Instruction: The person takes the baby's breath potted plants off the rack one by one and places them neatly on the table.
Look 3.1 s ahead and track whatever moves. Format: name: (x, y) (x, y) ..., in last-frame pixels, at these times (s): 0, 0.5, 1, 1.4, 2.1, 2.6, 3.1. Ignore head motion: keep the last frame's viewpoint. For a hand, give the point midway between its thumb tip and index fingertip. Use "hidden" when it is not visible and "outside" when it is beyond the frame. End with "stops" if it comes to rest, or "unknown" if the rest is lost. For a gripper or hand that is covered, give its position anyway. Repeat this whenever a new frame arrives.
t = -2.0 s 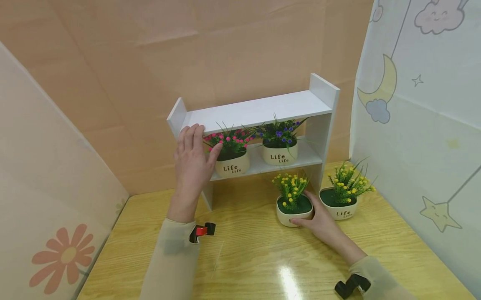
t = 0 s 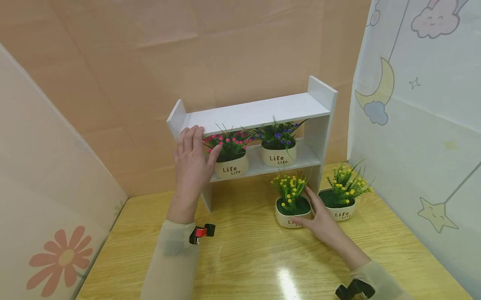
right hand: (305, 203) (309, 194) (313, 179) (317, 164) (315, 137) (311, 131) (310, 129)

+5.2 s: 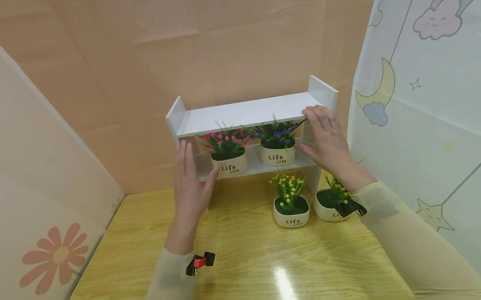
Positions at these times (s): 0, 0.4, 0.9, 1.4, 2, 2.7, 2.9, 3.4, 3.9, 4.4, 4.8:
left hand: (206, 156) (208, 165) (209, 173) (211, 181) (213, 184) (220, 162) (225, 157) (229, 154) stops

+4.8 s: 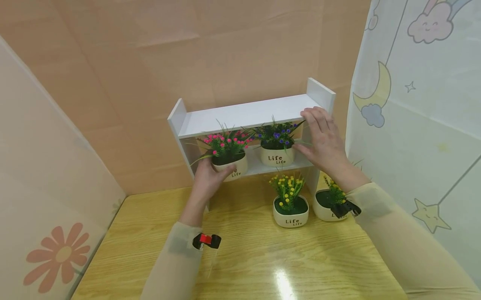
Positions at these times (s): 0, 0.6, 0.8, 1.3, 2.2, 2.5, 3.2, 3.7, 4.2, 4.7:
pink-flowered plant in cream pot: (228, 158) (224, 165) (222, 169) (218, 174) (223, 189) (227, 194) (236, 202) (243, 206) stops
left hand: (231, 157) (226, 168) (223, 172) (218, 176) (224, 191) (227, 197) (242, 205) (248, 210) stops

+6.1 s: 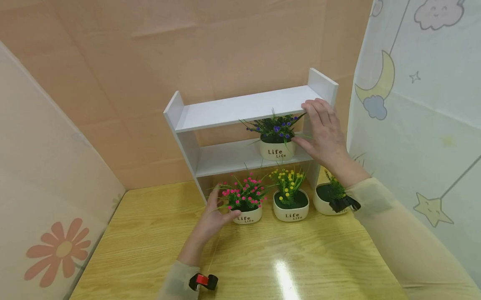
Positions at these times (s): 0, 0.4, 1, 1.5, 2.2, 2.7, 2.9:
left hand: (232, 198) (226, 191) (228, 181) (239, 167) (252, 153) (260, 149) (263, 146)

